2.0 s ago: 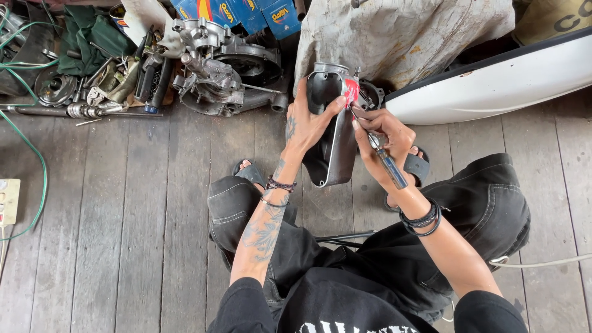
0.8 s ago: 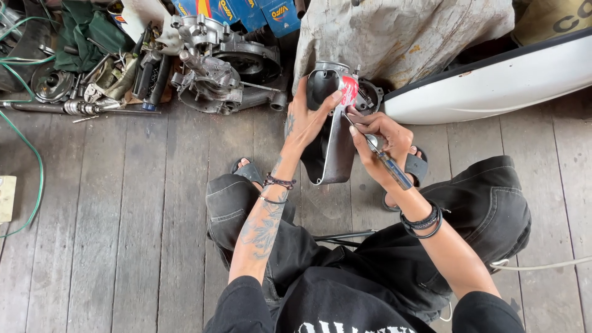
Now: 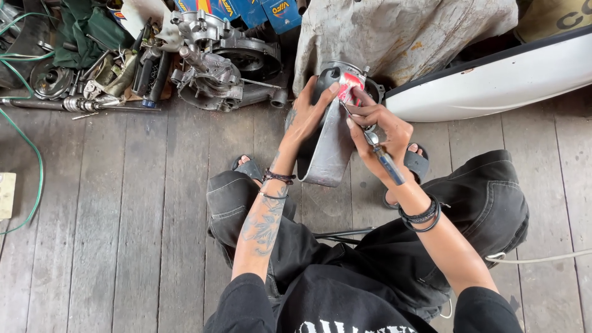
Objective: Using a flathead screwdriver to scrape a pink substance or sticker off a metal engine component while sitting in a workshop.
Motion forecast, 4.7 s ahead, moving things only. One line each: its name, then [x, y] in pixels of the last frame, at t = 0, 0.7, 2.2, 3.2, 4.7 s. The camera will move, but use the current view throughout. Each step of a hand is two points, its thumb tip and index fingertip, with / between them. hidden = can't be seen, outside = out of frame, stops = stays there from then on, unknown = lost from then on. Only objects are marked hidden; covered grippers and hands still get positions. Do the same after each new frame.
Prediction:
metal engine cover with pink patch: [331, 126] [332, 136] [347, 122] [343, 99] [404, 51]
flathead screwdriver with blue handle: [376, 148] [393, 141] [445, 128] [407, 127] [456, 113]
left hand: [339, 85]/[314, 79] [351, 101]/[324, 87] [334, 92]/[330, 66] [313, 76]/[302, 51] [394, 164]/[398, 116]
right hand: [346, 118]/[353, 125] [364, 112]/[370, 119] [441, 85]/[413, 82] [366, 129]/[373, 86] [423, 92]/[421, 73]

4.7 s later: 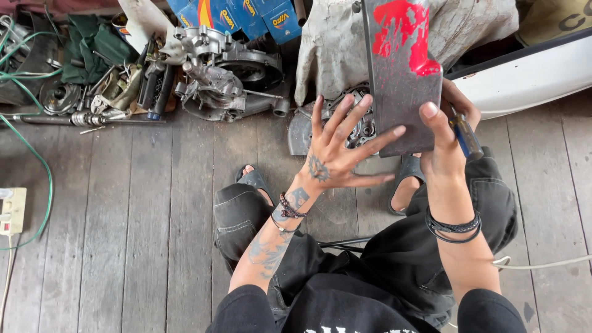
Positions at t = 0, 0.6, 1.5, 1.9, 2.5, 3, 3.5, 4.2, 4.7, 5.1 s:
metal engine cover with pink patch: [404, 67] [403, 54] [384, 59] [378, 63] [377, 64] [380, 63] [377, 66] [378, 67] [375, 67] [374, 70]
flathead screwdriver with blue handle: [459, 126] [448, 116] [435, 128] [428, 131] [429, 133] [432, 133] [430, 135] stops
left hand: [398, 178]/[400, 131] [378, 143]/[392, 135] [364, 125]/[357, 131] [355, 131]/[351, 131] [353, 132]/[352, 133] [350, 131]/[354, 134] [352, 131]/[352, 135] [361, 129]/[354, 135] [351, 130]/[349, 136] [358, 127]/[351, 136]
right hand: [425, 107]/[422, 87] [421, 88]/[430, 74] [395, 102]/[424, 58] [386, 106]/[420, 60] [387, 109]/[424, 61] [389, 108]/[426, 60] [387, 113]/[428, 60] [389, 113]/[432, 61] [383, 113]/[430, 59] [382, 115]/[429, 60]

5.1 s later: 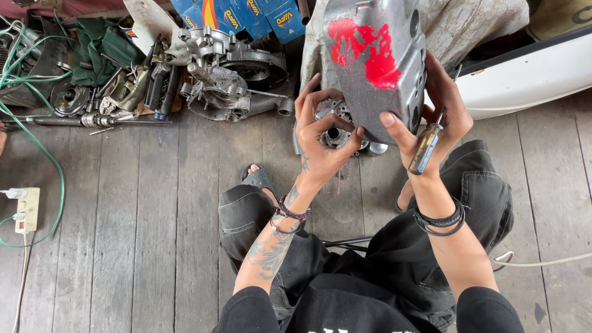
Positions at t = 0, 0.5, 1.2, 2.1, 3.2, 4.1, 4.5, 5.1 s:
metal engine cover with pink patch: [376, 68] [370, 70] [374, 70] [376, 67] [351, 118] stops
flathead screwdriver with blue handle: [431, 137] [428, 138] [429, 139] [437, 134] [460, 138] [395, 179] [392, 174] [393, 172]
left hand: [361, 125]/[353, 135] [353, 129]/[348, 135] [353, 131]/[349, 133] [329, 110]/[335, 117] [342, 128]/[311, 65] [343, 131]/[300, 53] [346, 127]/[304, 53] [348, 121]/[309, 52]
right hand: [384, 113]/[432, 57] [381, 115]/[426, 59] [382, 117]/[431, 59] [391, 115]/[424, 60] [439, 112]/[436, 96] [354, 140]/[369, 151] [357, 132]/[367, 145] [360, 128]/[368, 140]

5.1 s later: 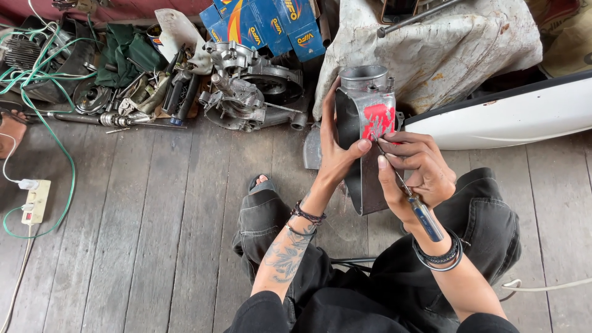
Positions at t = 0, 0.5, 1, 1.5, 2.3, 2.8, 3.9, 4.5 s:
left hand: [368, 142]/[334, 75] [365, 143]/[332, 76] [364, 140]/[333, 75] [363, 137]/[334, 76] [361, 135]/[335, 77] [360, 135]/[334, 76] [370, 137]/[334, 78] [360, 134]/[337, 90]

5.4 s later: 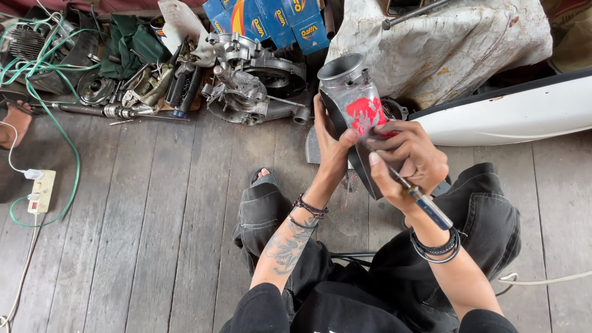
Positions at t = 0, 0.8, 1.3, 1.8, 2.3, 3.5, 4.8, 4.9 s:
left hand: [355, 136]/[329, 94] [357, 140]/[332, 91] [358, 138]/[336, 88] stops

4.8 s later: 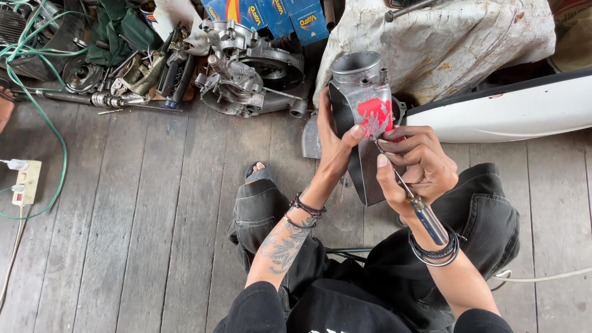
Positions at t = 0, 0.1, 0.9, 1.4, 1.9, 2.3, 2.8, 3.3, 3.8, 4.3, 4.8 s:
metal engine cover with pink patch: [364, 127] [363, 126] [381, 150] [373, 146] [402, 160] [449, 171] [440, 153] [439, 159] [404, 154] [388, 132] [378, 127]
flathead screwdriver with blue handle: [413, 198] [414, 200] [435, 213] [406, 256] [467, 203] [499, 243] [478, 179] [470, 151] [482, 168] [554, 193] [483, 176]
left hand: [362, 127]/[342, 84] [360, 126]/[342, 84] [373, 145]/[362, 114] [365, 140]/[357, 107] [384, 167]/[378, 98] [400, 141]/[426, 93] [422, 172]/[464, 114] [395, 72]/[396, 46] [386, 162]/[371, 104] [361, 128]/[351, 80] [373, 124]/[348, 63]
right hand: [378, 149]/[387, 163] [376, 152]/[385, 165] [429, 206]/[416, 157] [374, 214]/[366, 175] [437, 209]/[421, 165] [458, 235]/[455, 162] [440, 197]/[450, 151] [451, 201]/[443, 170] [464, 181]/[461, 171] [511, 140]/[478, 128] [427, 155]/[406, 135]

